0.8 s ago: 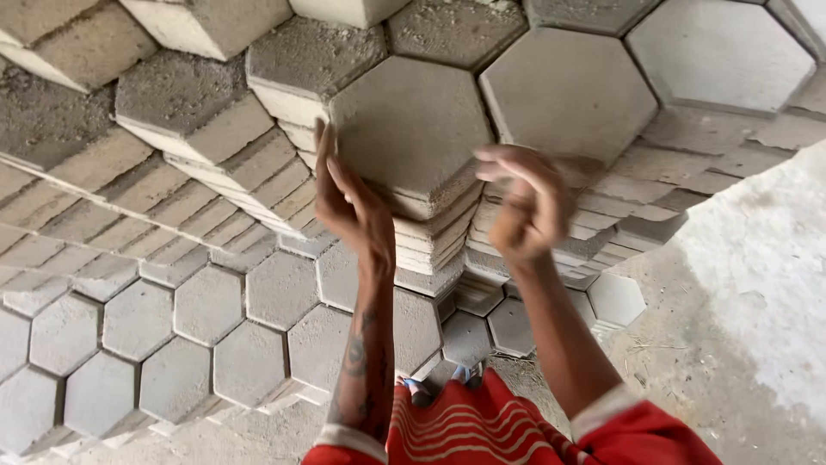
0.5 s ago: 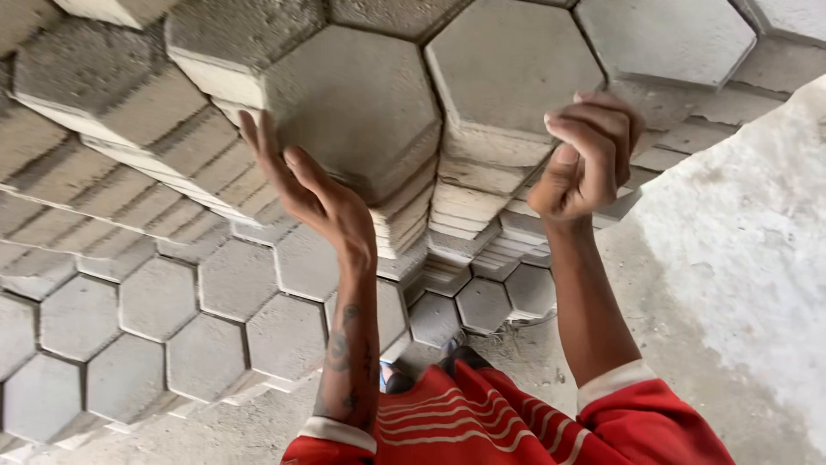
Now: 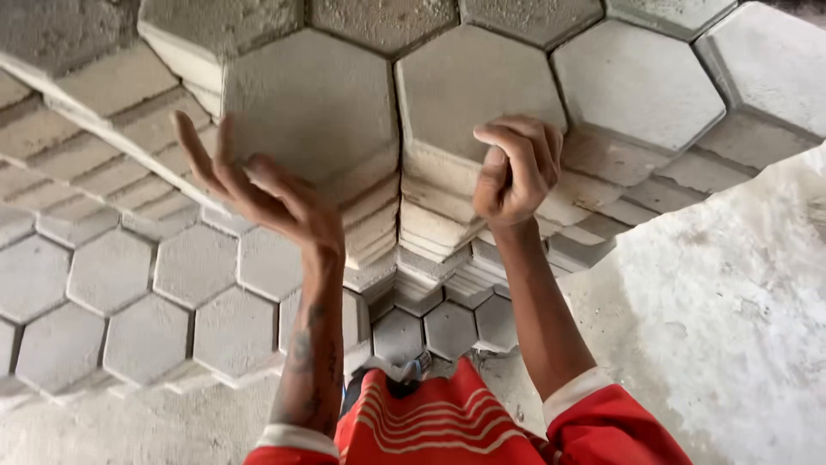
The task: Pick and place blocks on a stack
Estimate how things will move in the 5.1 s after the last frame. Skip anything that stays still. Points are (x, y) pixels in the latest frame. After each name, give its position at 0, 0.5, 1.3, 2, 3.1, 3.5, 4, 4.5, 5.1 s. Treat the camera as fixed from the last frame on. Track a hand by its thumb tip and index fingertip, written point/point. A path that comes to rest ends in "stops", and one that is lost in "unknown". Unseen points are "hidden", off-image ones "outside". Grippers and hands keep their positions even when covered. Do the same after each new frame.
left hand: (238, 159)/(220, 116) (469, 145)/(493, 116) (484, 148)/(505, 139) (666, 141)/(663, 111) outside (823, 137)/(821, 115) (484, 370)/(483, 353) outside/(327, 462) (261, 415)/(273, 399)
right hand: (495, 147)/(477, 132) (560, 135)/(522, 118) (600, 205)/(574, 189) (747, 121)/(710, 103) outside outside (643, 286)/(628, 278) (380, 425)/(384, 404) (320, 363)/(354, 334)

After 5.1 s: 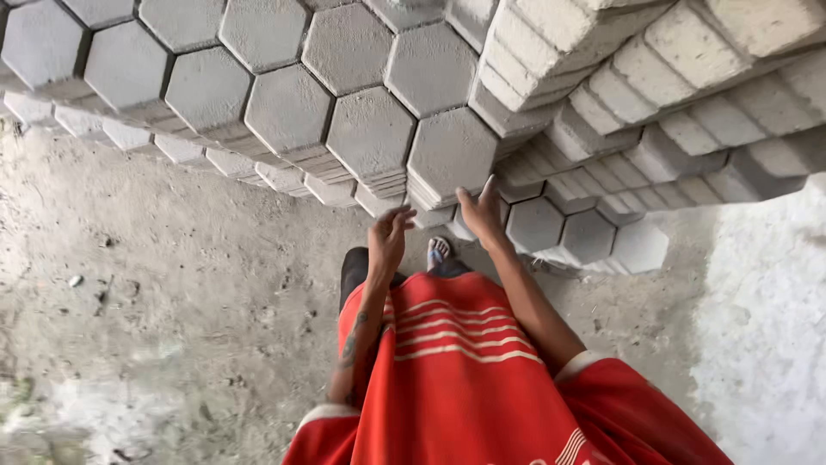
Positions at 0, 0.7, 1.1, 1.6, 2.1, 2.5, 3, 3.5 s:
gray hexagonal paving block: (452, 152) (454, 144) (455, 159) (450, 188) (449, 186) (439, 105) (414, 30) (427, 38)
left hand: (400, 213)/(410, 205) (357, 101)/(371, 104) (425, 110)/(437, 115) (449, 155)/(473, 135) (458, 164)/(471, 149) (413, 72)/(431, 51) outside (391, 22)/(388, 35)
right hand: (460, 191)/(493, 179) (478, 155)/(494, 161) (476, 175)/(477, 200) (444, 209)/(452, 225) (449, 207)/(452, 218) (451, 128)/(474, 146) (442, 41)/(457, 60) (437, 67)/(440, 83)

